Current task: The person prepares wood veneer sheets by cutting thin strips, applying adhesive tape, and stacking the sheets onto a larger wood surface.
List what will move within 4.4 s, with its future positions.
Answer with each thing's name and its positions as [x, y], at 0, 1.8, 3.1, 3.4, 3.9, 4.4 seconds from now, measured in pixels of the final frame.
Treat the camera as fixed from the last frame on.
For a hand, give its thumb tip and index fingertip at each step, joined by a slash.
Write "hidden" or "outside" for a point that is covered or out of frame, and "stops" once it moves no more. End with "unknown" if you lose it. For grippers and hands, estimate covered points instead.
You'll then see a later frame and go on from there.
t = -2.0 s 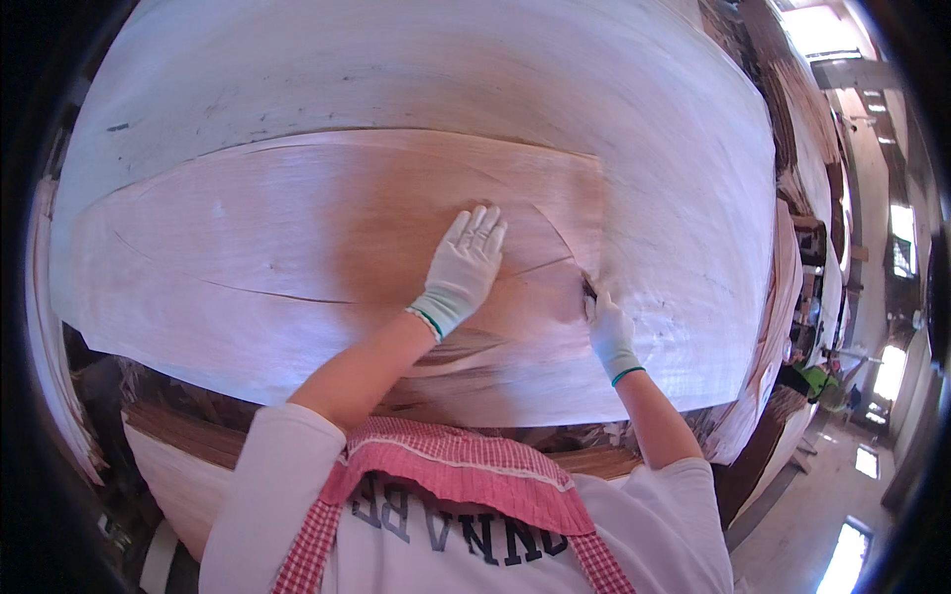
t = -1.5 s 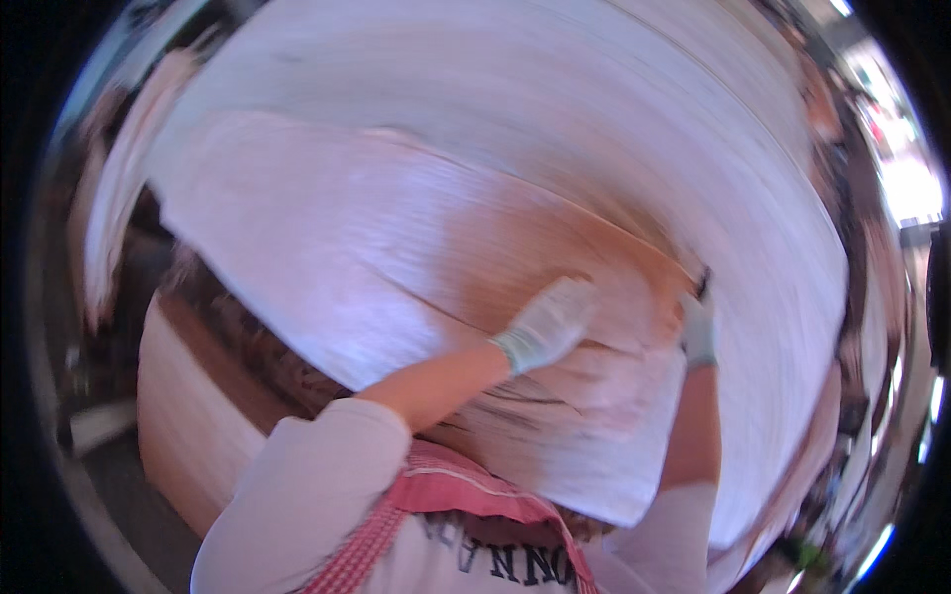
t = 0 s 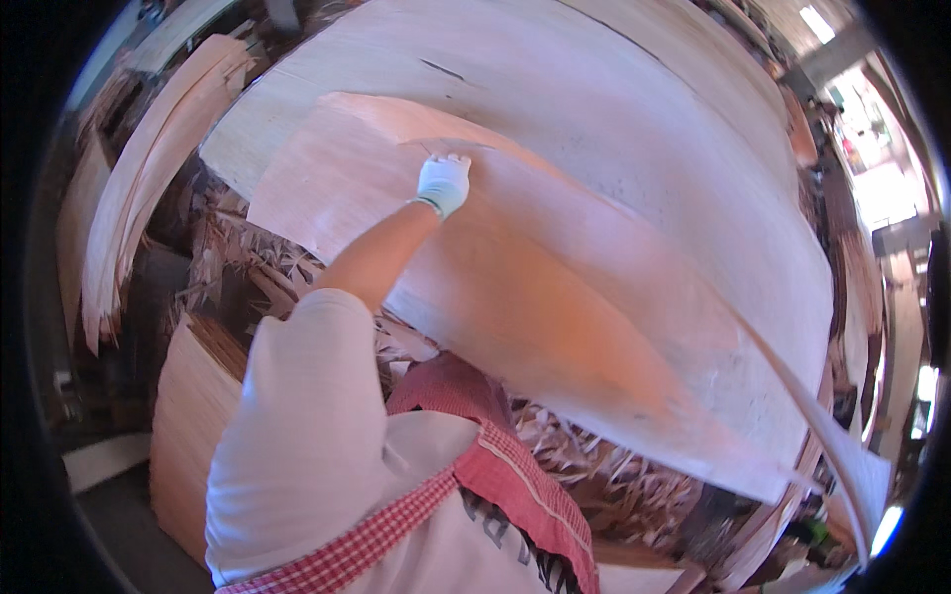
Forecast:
black utility knife: hidden [711, 68] [516, 127] [431, 65] [538, 166] [543, 89]
thin pink veneer piece: [475, 252] [445, 114] [451, 145] [451, 145] [451, 145] [465, 144]
curled veneer strips: hidden [651, 47] [577, 76] stops
left hand: [458, 175]/[459, 169] [471, 54]/[482, 41] [419, 68]/[417, 54] [418, 66]/[408, 43] [420, 70]/[418, 54] [410, 72]/[413, 73]

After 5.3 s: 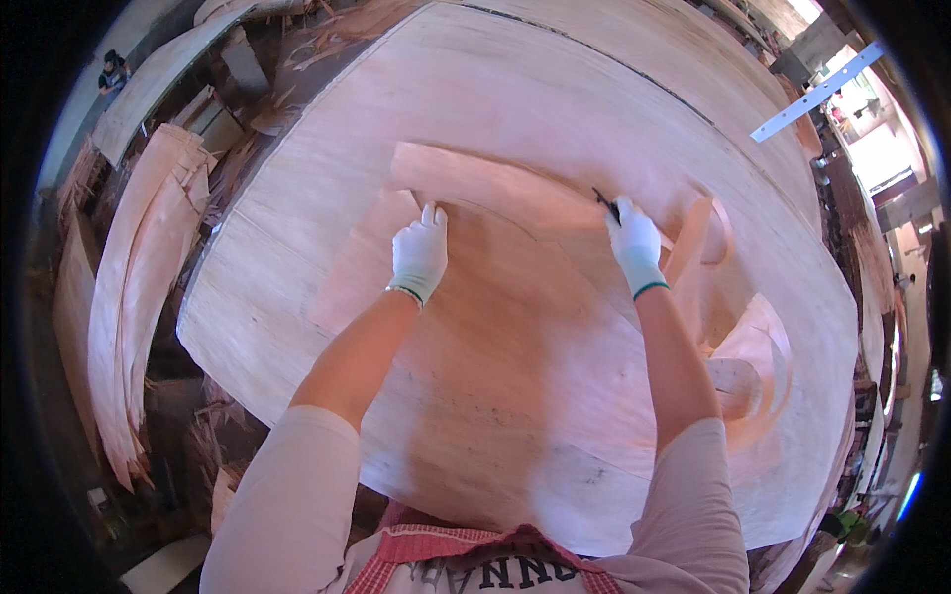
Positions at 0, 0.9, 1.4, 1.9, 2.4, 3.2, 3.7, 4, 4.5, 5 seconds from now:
black utility knife: [609, 206] [819, 359] [802, 493] [749, 428] [889, 404] [846, 278] [806, 342] [808, 291] [910, 239] hidden
thin pink veneer piece: [498, 304] [534, 330] [540, 331] [551, 335] [623, 322] [611, 137] [558, 156] stops
white adhesive tape strip: [817, 94] [817, 94] [817, 94] [817, 94] [817, 94] [817, 94] [817, 94] [862, 82] [740, 306] hidden
curled veneer strips: [713, 297] [725, 287] [775, 349] [759, 323] [869, 340] [786, 247] [753, 262] stops
left hand: [431, 236]/[433, 218] [432, 212]/[432, 208] [416, 208]/[422, 192] [452, 205]/[441, 206] [429, 210]/[426, 206] [458, 38]/[463, 12] [735, 72]/[709, 33] [884, 114]/[867, 117] [639, 284]/[623, 268] unknown
right hand: [609, 215]/[618, 206] [810, 352]/[814, 345] [798, 480]/[797, 488] [732, 431]/[733, 433] [880, 390]/[880, 379] [850, 244]/[846, 246] [826, 308]/[811, 313] [831, 235]/[816, 229] unknown

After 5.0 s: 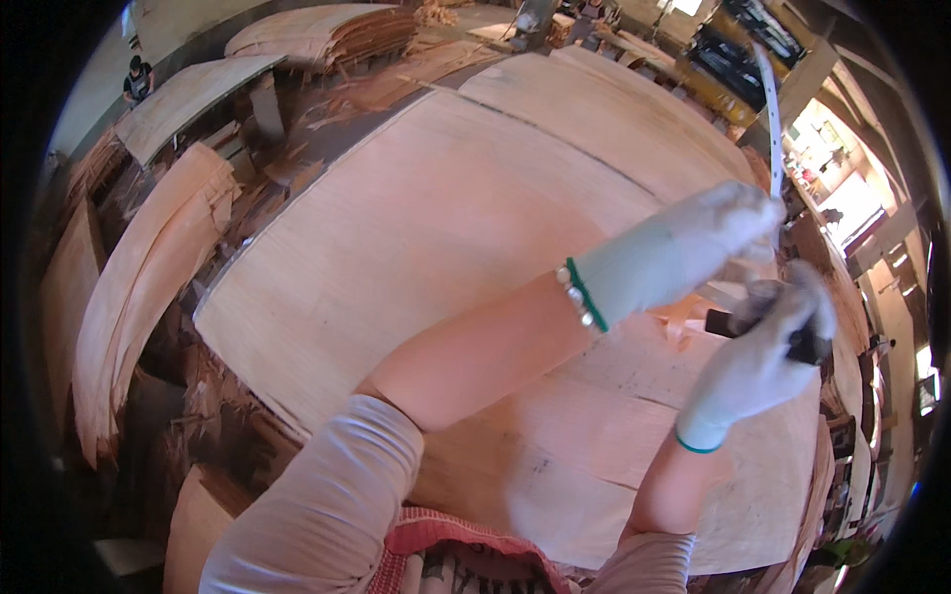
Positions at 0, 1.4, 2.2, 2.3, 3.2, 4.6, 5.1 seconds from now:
black utility knife: [765, 334] [433, 343] [535, 363] [535, 383] [442, 448] hidden [627, 474]
white adhesive tape strip: [765, 260] [418, 350] [459, 376] [459, 380] [438, 411] [606, 489] [611, 449]
left hand: [770, 205]/[773, 216] [412, 243]/[411, 232] [502, 312]/[512, 297] [523, 346]/[539, 335] [451, 366]/[450, 363] [587, 496]/[606, 481] [622, 425]/[620, 423]
right hand: [802, 288]/[795, 265] [432, 312]/[431, 323] [527, 324]/[526, 344] [535, 348]/[535, 359] [434, 436]/[431, 442] [611, 495]/[618, 496] [623, 462]/[618, 467]

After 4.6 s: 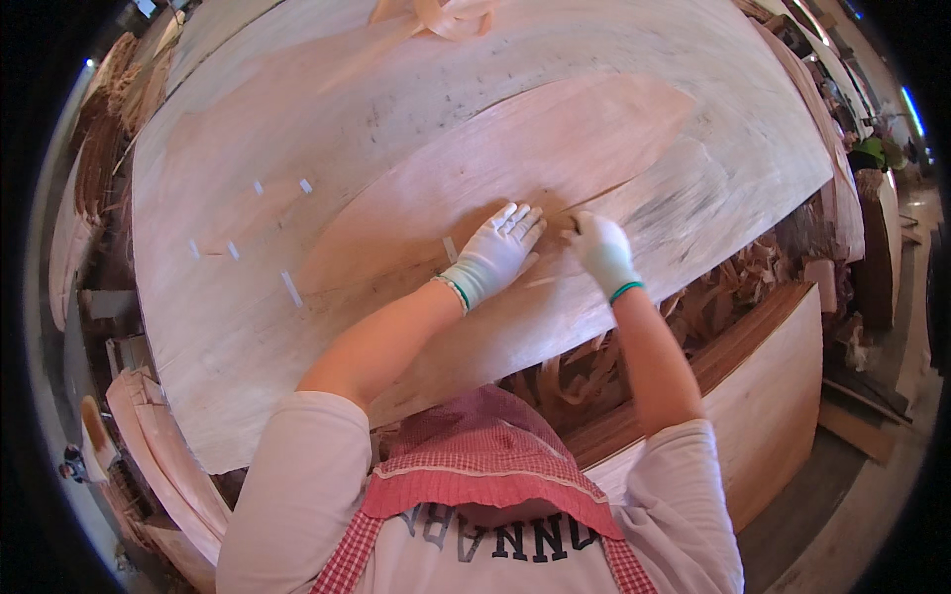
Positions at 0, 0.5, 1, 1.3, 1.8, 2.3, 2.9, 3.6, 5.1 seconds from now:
black utility knife: hidden [549, 195] [553, 148] [653, 123] [710, 141] [706, 148] [671, 137] [703, 218] [269, 571]
thin pink veneer piece: [275, 92] [275, 92] [275, 92] [275, 92] [275, 92] [275, 92] [275, 92] [255, 125] [402, 580]
white adhesive tape strip: [565, 223] [514, 175] [525, 140] [621, 90] [694, 115] [689, 115] [674, 145] hidden hidden
curled veneer strips: [438, 15] [438, 15] [438, 15] [438, 15] [438, 15] [438, 15] [438, 15] [432, 6] [249, 577]
left hand: [536, 255]/[539, 222] [490, 152]/[487, 153] [498, 115]/[491, 95] [589, 93]/[589, 64] [679, 105]/[680, 89] [682, 111]/[681, 95] [681, 142]/[681, 128] [380, 75]/[382, 68] outside
right hand: [566, 229]/[577, 222] [530, 188]/[532, 197] [544, 149]/[553, 151] [626, 92]/[628, 104] [691, 111]/[691, 119] [688, 116]/[687, 127] [666, 138]/[665, 140] [686, 184]/[687, 191] [286, 555]/[202, 559]

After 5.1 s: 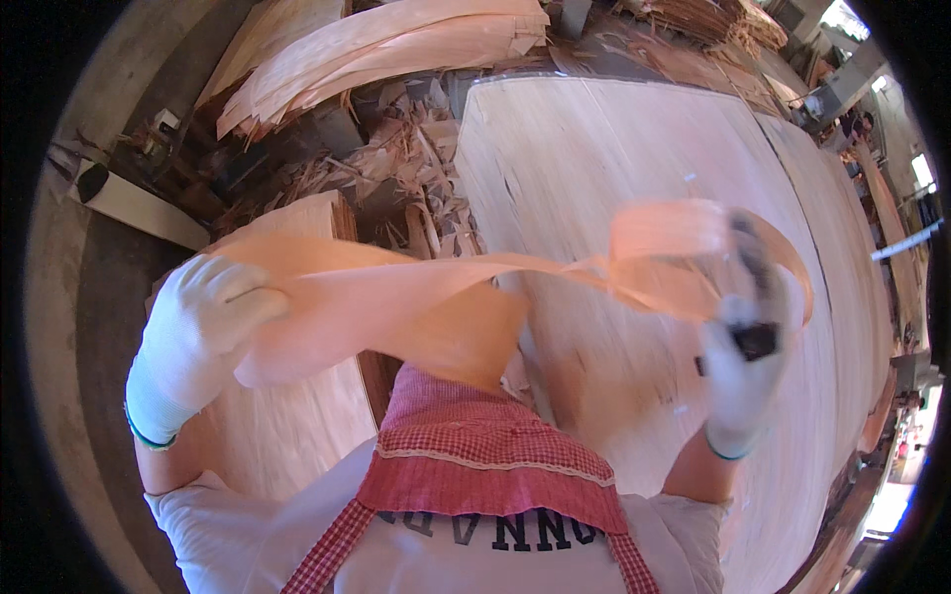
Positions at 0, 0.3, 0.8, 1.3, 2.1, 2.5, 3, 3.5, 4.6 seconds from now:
black utility knife: [746, 343] [445, 233] [441, 121] [521, 91] hidden hidden hidden hidden outside
thin pink veneer piece: [379, 304] [309, 237] [352, 166] [425, 132] [495, 25] outside outside outside hidden
curled veneer strips: [691, 260] [501, 162] [455, 144] [528, 117] [490, 71] [460, 20] [500, 10] [529, 5] outside
left hand: [252, 321]/[265, 309] [239, 200]/[243, 195] [409, 145]/[422, 130] [496, 86]/[495, 86] outside outside [307, 30]/[302, 35] [310, 3]/[297, 10] outside/[585, 2]
right hand: [694, 322]/[732, 229] [441, 244]/[442, 228] [424, 122]/[436, 125] [517, 85]/[524, 98] [495, 66]/[502, 73] [455, 21]/[465, 29] outside outside outside

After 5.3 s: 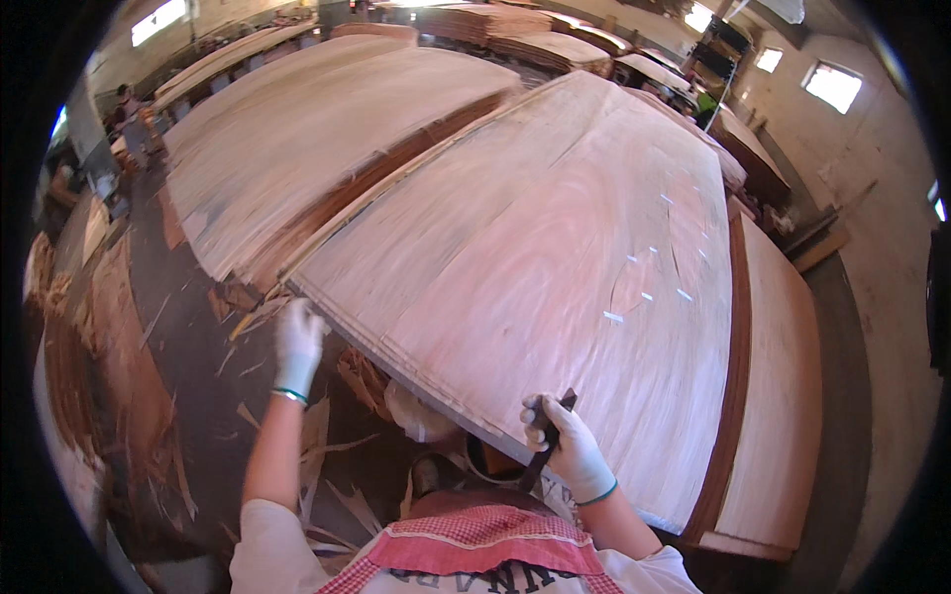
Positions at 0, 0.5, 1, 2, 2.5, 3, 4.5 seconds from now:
black utility knife: [548, 440] [523, 455] [571, 491] [606, 502] [600, 431] [635, 475] [826, 508]
long thin wooden stick: [409, 168] [418, 180] [548, 291] [582, 329] [560, 298] [540, 447] [732, 402]
large pale veneer sheet: [587, 245] [587, 245] [587, 245] [588, 312] [598, 292] [634, 308] [766, 394]
left hand: [317, 322]/[306, 306] [286, 323]/[276, 323] [459, 436]/[450, 444] [402, 335]/[397, 334] [518, 448]/[507, 429] [538, 469]/[540, 478] [675, 531]/[677, 537]
right hand: [548, 401]/[527, 406] [522, 417]/[505, 422] [582, 456]/[557, 463] [613, 462]/[594, 470] [604, 397]/[602, 402] [632, 453]/[630, 455] [826, 498]/[819, 502]

